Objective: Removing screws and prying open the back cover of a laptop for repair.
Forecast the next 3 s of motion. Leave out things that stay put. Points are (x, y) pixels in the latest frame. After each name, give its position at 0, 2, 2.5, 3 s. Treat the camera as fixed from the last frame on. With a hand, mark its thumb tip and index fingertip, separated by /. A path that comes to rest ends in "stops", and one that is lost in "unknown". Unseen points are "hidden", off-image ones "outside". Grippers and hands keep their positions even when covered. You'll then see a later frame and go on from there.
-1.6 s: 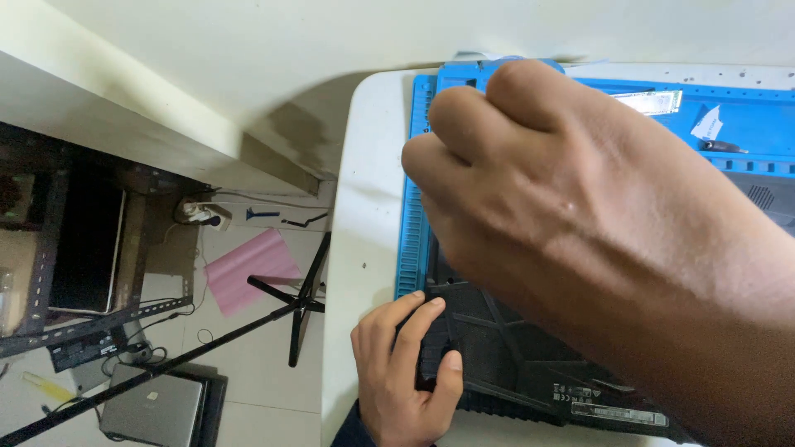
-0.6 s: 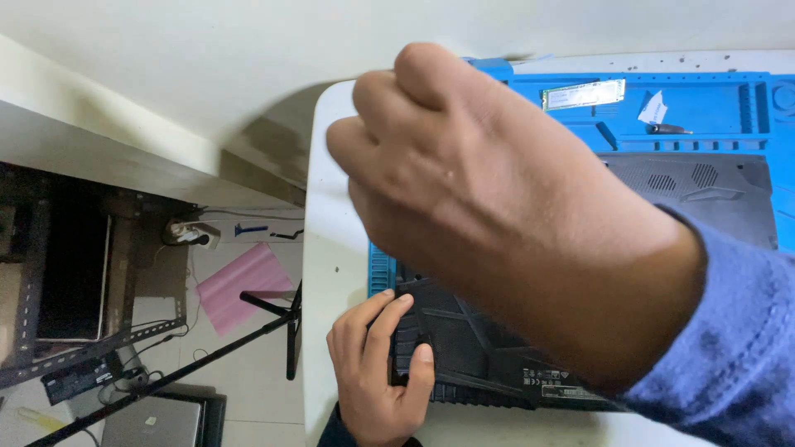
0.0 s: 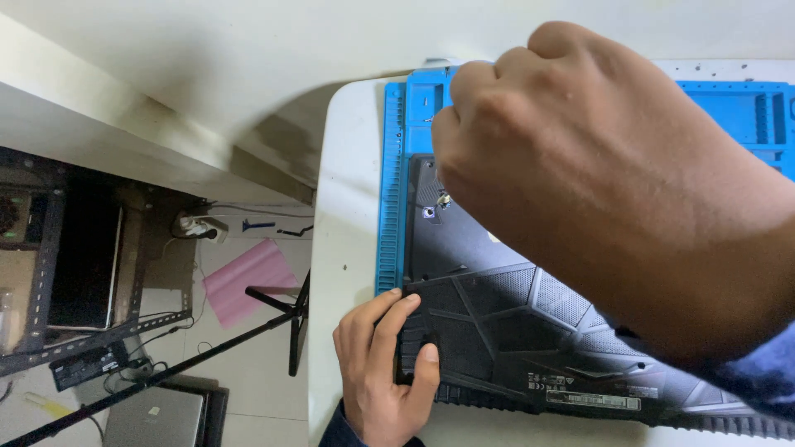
long screwdriver with yellow wrap on its shaft: (450, 192) (447, 186) (529, 253) (617, 325)
left hand: (427, 345)/(415, 300) (425, 341)/(413, 295) (421, 342)/(409, 297) (466, 360)/(467, 325)
right hand: (479, 132)/(505, 182) (518, 131)/(536, 190) unknown

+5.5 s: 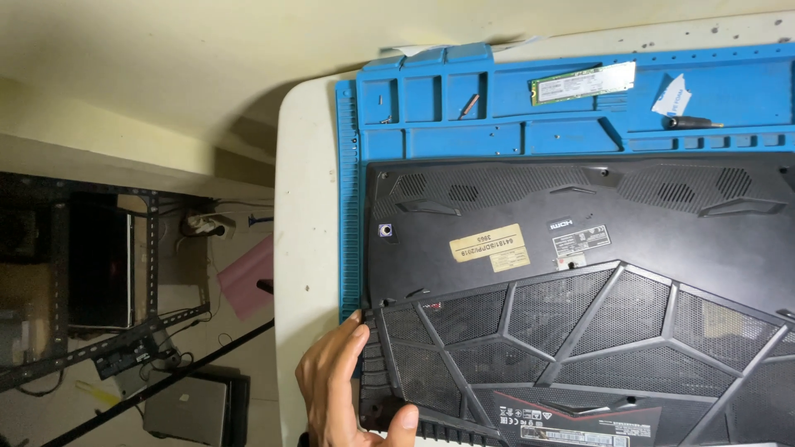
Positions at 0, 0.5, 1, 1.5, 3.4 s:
left hand: (410, 402)/(363, 330) (396, 396)/(362, 328) (411, 396)/(359, 333) (416, 412)/(364, 343) (404, 350)/(348, 269)

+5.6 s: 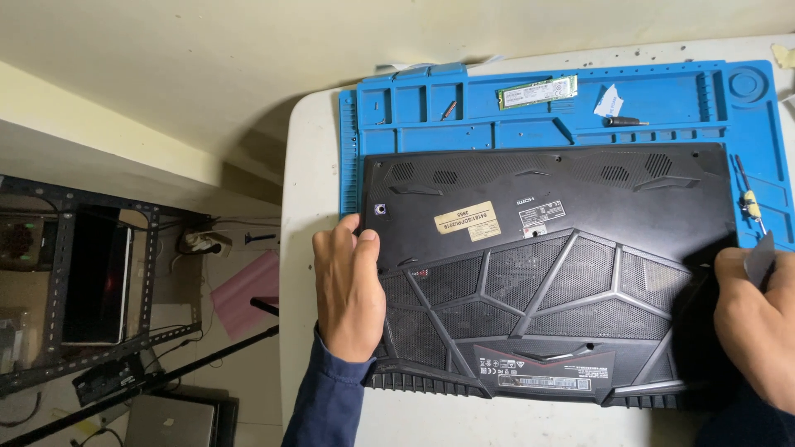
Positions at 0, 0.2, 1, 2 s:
black laptop: (549, 273) (548, 275) (580, 273) (553, 317)
flat dark plastic pry tool: (760, 261) (768, 259) hidden outside
left hand: (356, 242)/(371, 250) (359, 237)/(363, 220) (357, 230)/(360, 225) (321, 242)/(330, 223)

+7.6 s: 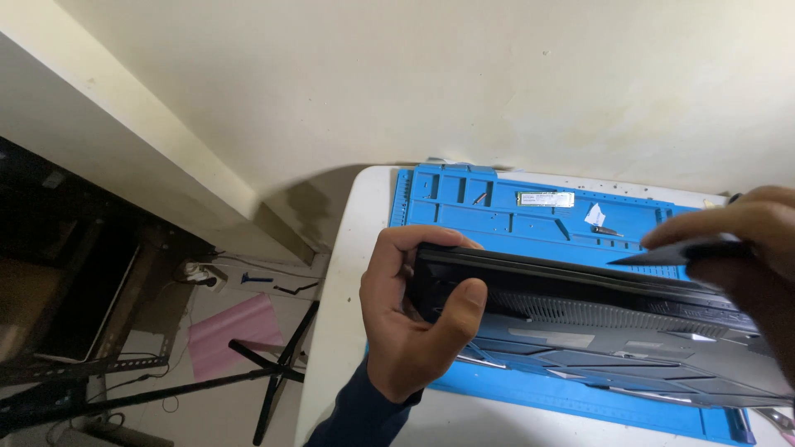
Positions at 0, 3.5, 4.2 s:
flat dark plastic pry tool: (677, 253) (623, 275) (635, 282)
right hand: (707, 262)/(654, 239) (639, 269)/(637, 275) (648, 271)/(652, 275)

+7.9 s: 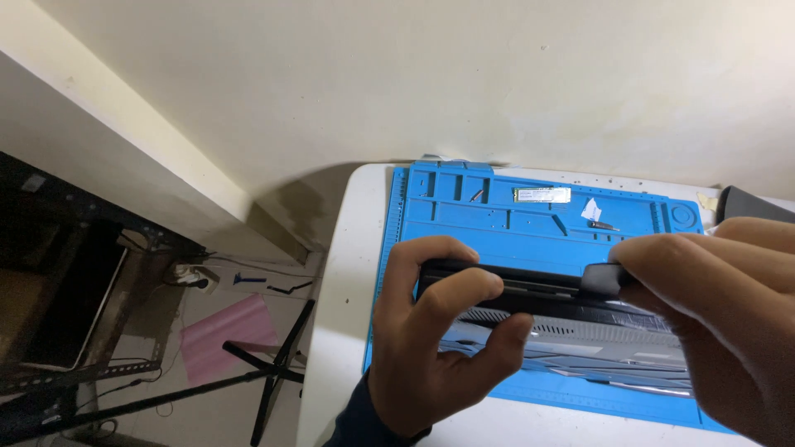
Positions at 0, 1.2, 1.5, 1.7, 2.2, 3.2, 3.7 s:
black laptop: (571, 323) (609, 328) (644, 334) (648, 338) (671, 345) (693, 349) (690, 349)
flat dark plastic pry tool: (602, 279) (683, 305) (771, 324) (766, 324) outside outside hidden
left hand: (520, 318)/(489, 285) (540, 326)/(495, 295) (540, 332)/(493, 294) (535, 333)/(490, 298) (507, 326)/(468, 298) (496, 324)/(461, 299) (494, 326)/(461, 301)
right hand: (611, 283)/(620, 262) (702, 305)/(693, 302) outside/(790, 299) outside/(787, 312) outside outside unknown

